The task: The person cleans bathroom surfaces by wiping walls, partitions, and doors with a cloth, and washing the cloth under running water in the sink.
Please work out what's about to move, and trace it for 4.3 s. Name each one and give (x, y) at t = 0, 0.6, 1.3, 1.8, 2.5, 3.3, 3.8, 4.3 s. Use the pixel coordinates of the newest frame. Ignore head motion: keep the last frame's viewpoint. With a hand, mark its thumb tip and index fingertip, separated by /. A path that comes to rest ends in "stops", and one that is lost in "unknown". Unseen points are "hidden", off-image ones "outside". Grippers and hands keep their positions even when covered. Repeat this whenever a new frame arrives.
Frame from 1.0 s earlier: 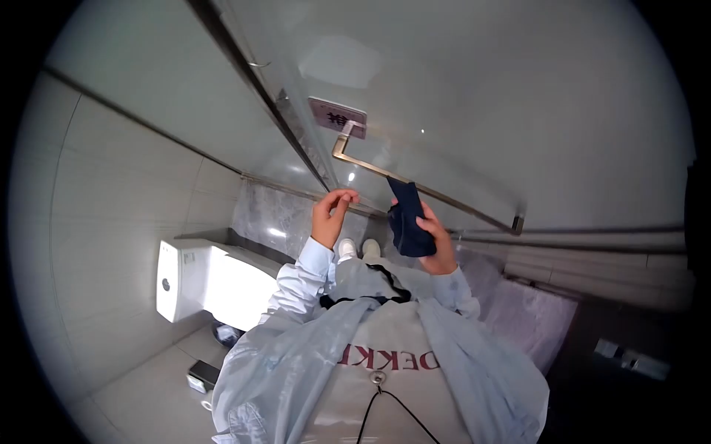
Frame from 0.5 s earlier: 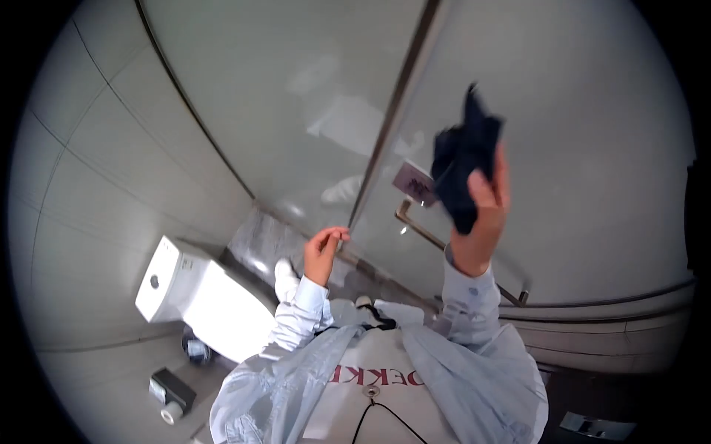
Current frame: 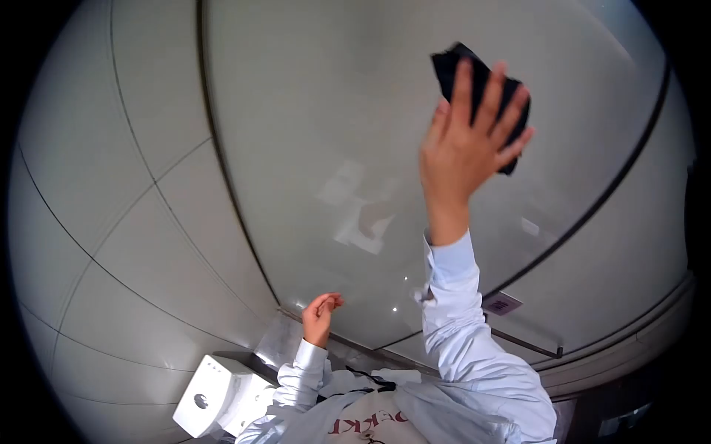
dark navy cloth: (482, 105) (304, 120) (535, 224) (526, 211) (313, 205) (311, 238) (290, 250) (411, 325)
left hand: (330, 297)/(337, 293) (308, 250)/(299, 230) (253, 246)/(263, 155) (229, 367)/(253, 245) (277, 253)/(266, 232) (271, 273)/(271, 264) (287, 324)/(293, 325) (379, 337)/(384, 340)
right hand: (444, 104)/(464, 64) (286, 145)/(276, 117) (520, 230)/(543, 215) (513, 220)/(515, 194) (304, 219)/(287, 205) (298, 244)/(290, 238) (287, 264)/(278, 260) (408, 339)/(405, 336)

